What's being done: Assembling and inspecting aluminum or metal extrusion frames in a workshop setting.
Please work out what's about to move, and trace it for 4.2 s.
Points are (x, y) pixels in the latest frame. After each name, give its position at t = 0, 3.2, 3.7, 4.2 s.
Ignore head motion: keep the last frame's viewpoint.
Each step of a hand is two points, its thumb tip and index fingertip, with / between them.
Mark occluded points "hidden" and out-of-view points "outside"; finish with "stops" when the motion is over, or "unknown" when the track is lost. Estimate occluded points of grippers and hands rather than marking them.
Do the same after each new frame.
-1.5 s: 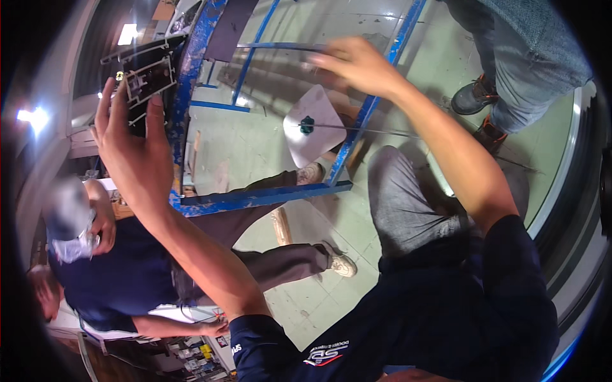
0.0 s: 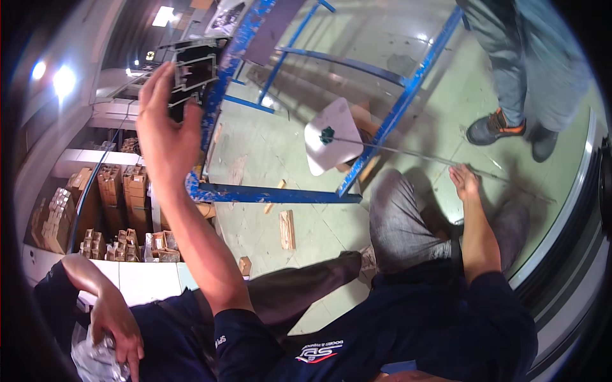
long thin metal rod: (449, 163) (522, 93) (507, 171) (487, 147)
left hand: (182, 100)/(174, 62) (196, 77)/(207, 49) (209, 90)/(225, 52) (223, 123)/(220, 89)

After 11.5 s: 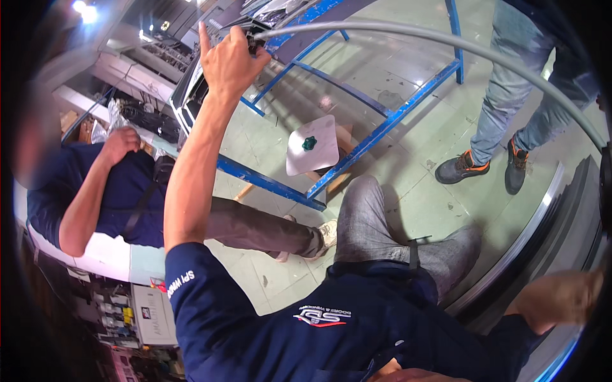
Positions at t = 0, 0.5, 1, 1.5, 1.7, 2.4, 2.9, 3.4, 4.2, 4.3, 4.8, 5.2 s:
long thin metal rod: hidden hidden (515, 150) (448, 235) (438, 227) (418, 198) (402, 191) (419, 191) (398, 173) (398, 173) hidden hidden
dark aluminum extrusion profile: (247, 36) (251, 36) (249, 42) (247, 48) (248, 45) (235, 45) (246, 47) (248, 46) (253, 44) (254, 44) (256, 45) (254, 40)
left hand: (261, 46)/(242, 39) (264, 48)/(244, 37) (254, 55)/(237, 35) (249, 61)/(238, 39) (250, 60)/(239, 37) (238, 55)/(227, 37) (248, 59)/(240, 40) (251, 60)/(242, 40) (259, 53)/(246, 33) (259, 52)/(246, 33) (252, 63)/(246, 33) (239, 64)/(248, 28)

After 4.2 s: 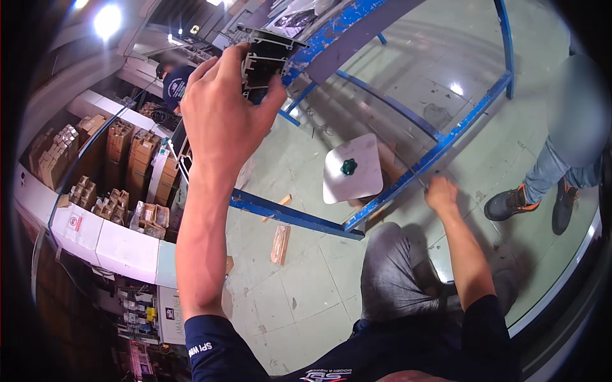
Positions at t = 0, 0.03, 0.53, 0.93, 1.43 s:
dark aluminum extrusion profile: (266, 63) (267, 63) (268, 66) (264, 58) (227, 56)
left hand: (276, 77)/(253, 46) (276, 75)/(253, 47) (267, 93)/(252, 46) (248, 94)/(254, 38) (263, 89)/(255, 46)
right hand: (429, 192)/(432, 187) (426, 186)/(429, 181) (287, 124)/(270, 111) (250, 109)/(246, 89) (291, 110)/(289, 99)

